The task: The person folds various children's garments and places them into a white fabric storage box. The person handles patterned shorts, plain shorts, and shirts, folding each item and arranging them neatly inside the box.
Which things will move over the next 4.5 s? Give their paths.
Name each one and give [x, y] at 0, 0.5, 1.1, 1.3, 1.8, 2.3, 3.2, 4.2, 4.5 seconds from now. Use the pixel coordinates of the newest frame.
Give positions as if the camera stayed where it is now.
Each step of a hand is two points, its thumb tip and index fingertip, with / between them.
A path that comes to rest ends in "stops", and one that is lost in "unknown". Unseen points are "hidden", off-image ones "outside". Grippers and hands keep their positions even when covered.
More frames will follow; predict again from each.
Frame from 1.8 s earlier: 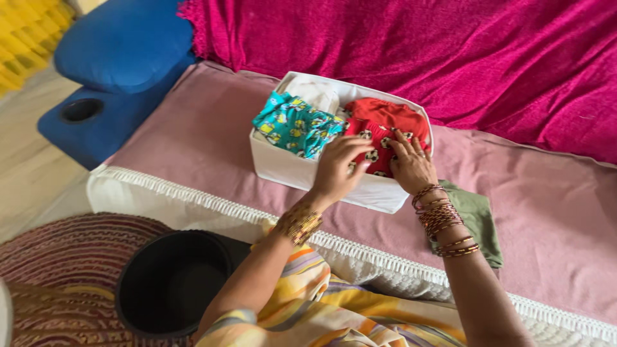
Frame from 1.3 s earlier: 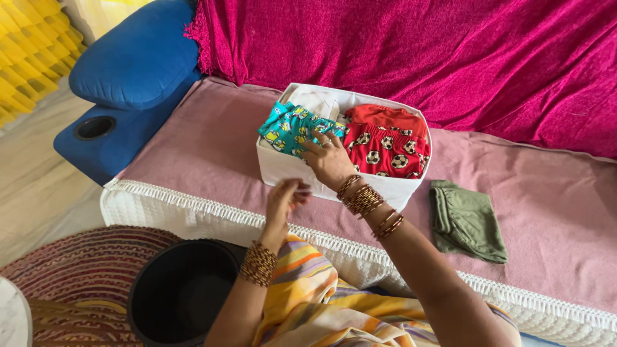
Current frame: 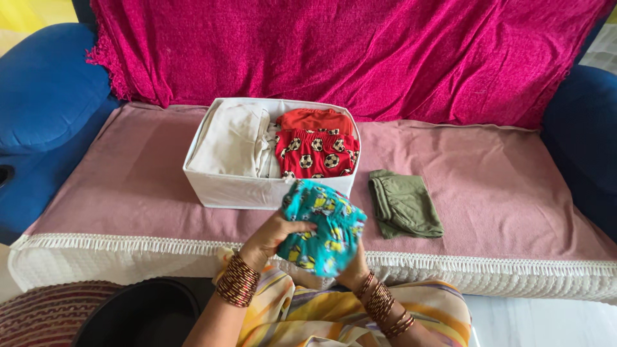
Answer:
teal cartoon-print shorts: [322, 227] [327, 198] [307, 96] [310, 105] [306, 117] [306, 119] [308, 113] stops
left hand: [313, 224]/[318, 206] [308, 203]/[311, 188] [291, 93]/[288, 90] [293, 102]/[283, 93] [317, 122]/[311, 105] [315, 124]/[311, 111] [315, 155]/[317, 128] [327, 147]/[317, 123] [346, 153]/[334, 120]
right hand: [357, 221]/[322, 217] [354, 188]/[351, 175] [329, 88]/[332, 80] [330, 100]/[339, 89] [314, 120]/[315, 116] [323, 131]/[312, 121] [316, 149]/[317, 124] [346, 223]/[361, 196] [351, 187]/[363, 166]

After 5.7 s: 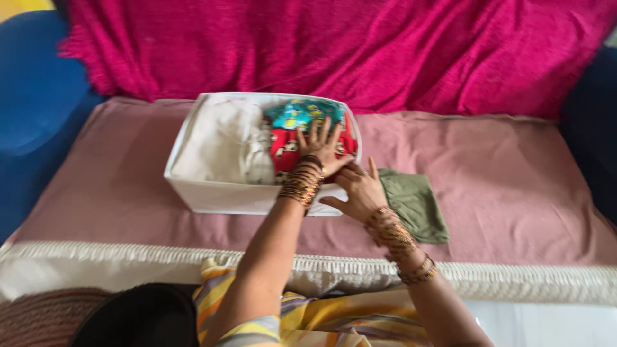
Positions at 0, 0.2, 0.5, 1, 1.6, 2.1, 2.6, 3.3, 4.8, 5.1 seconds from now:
left hand: [352, 159]/[338, 121] [355, 158]/[338, 123] [276, 136]/[267, 118] [263, 164]/[253, 131] [243, 151]/[238, 150] [244, 151]/[240, 150] [242, 154]/[237, 138] [248, 157]/[253, 149] [255, 117]/[240, 100] [255, 118]/[238, 104]
right hand: [321, 201]/[332, 181] [325, 202]/[341, 188] [327, 201]/[337, 186] [318, 195]/[332, 183] [261, 166]/[251, 154] [257, 173]/[255, 145] [256, 180]/[252, 147] [268, 188]/[249, 177] [249, 222]/[241, 192] [251, 225]/[242, 196]

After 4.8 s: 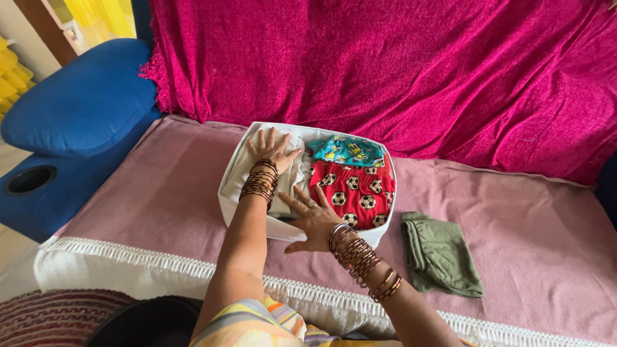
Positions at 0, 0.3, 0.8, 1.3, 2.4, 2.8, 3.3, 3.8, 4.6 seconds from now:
white fabric storage box: [307, 186] [307, 186] [307, 186] [307, 186] [307, 186] [312, 193] [324, 225] stops
left hand: [300, 151]/[287, 133] [300, 152]/[284, 137] [297, 145]/[284, 130] [292, 145]/[277, 131] [295, 175]/[295, 171] [285, 221]/[269, 218] [306, 265]/[303, 251] [332, 250]/[329, 249] [341, 268]/[333, 263]
right hand: [287, 254]/[281, 222] [288, 258]/[282, 226] [288, 259]/[278, 219] [289, 260]/[278, 221] [353, 248]/[362, 221] [353, 235]/[368, 236] [381, 266]/[391, 262] [381, 271]/[390, 265] [374, 271]/[385, 266]

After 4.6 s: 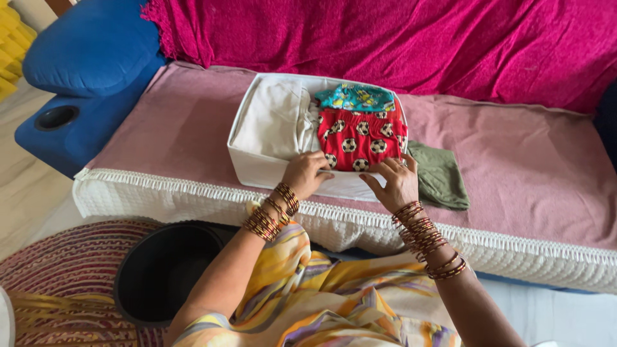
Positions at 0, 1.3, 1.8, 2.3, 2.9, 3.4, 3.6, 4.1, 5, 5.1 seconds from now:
white fabric storage box: [317, 137] [309, 129] [309, 129] [309, 129] [309, 129] [309, 128] [307, 129] [308, 130] [304, 126] [303, 126]
left hand: [334, 175]/[326, 172] [364, 116]/[354, 98] [352, 115]/[344, 98] [301, 106]/[288, 89] [303, 105]/[291, 92] [268, 148]/[259, 141] [265, 138]/[260, 135] [266, 133]/[262, 130] [262, 124]/[258, 123] [264, 124]/[260, 124]
right hand: [362, 175]/[372, 171] [355, 110]/[346, 102] [359, 121]/[350, 113] [357, 119]/[348, 113] [367, 191]/[400, 154] [351, 210]/[388, 176] [349, 212]/[386, 176] [358, 198]/[390, 175] [359, 191]/[387, 166] [359, 191]/[386, 165]

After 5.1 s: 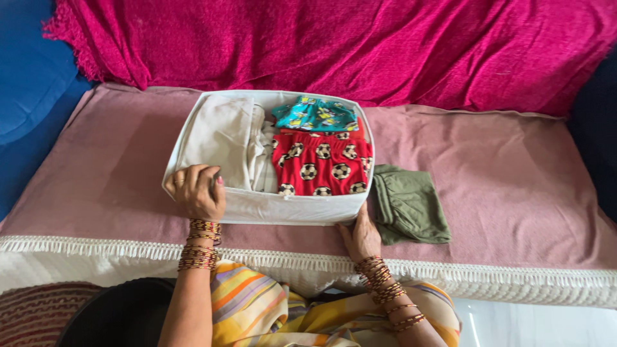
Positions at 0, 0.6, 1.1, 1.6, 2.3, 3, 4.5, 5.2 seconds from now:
left hand: [220, 172]/[216, 169] [348, 156]/[353, 143] [363, 169]/[361, 139] [358, 171]/[362, 150] [275, 181]/[269, 176] [285, 170]/[263, 140] [240, 143]/[225, 126] [264, 128]/[247, 109]
right hand: [338, 225]/[366, 196] [341, 232]/[366, 196] [339, 237]/[367, 198] [339, 239]/[365, 198] [335, 186]/[341, 162] [312, 160]/[317, 143] [305, 182]/[309, 159] [306, 186]/[310, 162]

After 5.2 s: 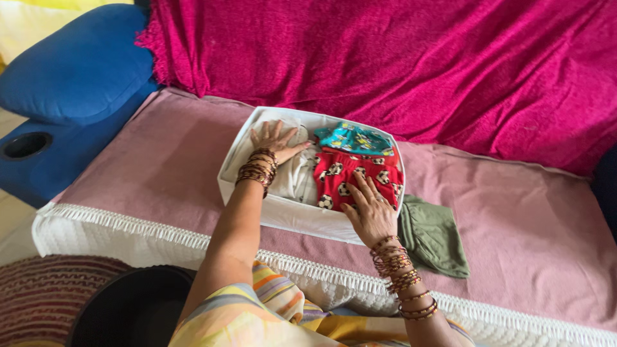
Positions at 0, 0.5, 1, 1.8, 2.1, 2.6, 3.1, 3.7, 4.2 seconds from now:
olive green shorts: [432, 236] [432, 236] [430, 229] [433, 228] [427, 228] [427, 229] [421, 227] stops
left hand: [310, 147]/[296, 128] [323, 182]/[308, 147] [409, 270]/[411, 239] [395, 224]/[396, 222] [403, 226]/[403, 228] [402, 232]/[402, 236] [417, 235]/[406, 232] [408, 238]/[405, 235] [410, 239]/[406, 238]
right hand: [344, 206]/[351, 184] [341, 207]/[350, 183] [458, 230]/[480, 223] [413, 236]/[433, 211] [439, 226]/[438, 226] [430, 234]/[440, 219] [443, 236]/[460, 225] [420, 219]/[426, 201] [423, 246]/[417, 230]

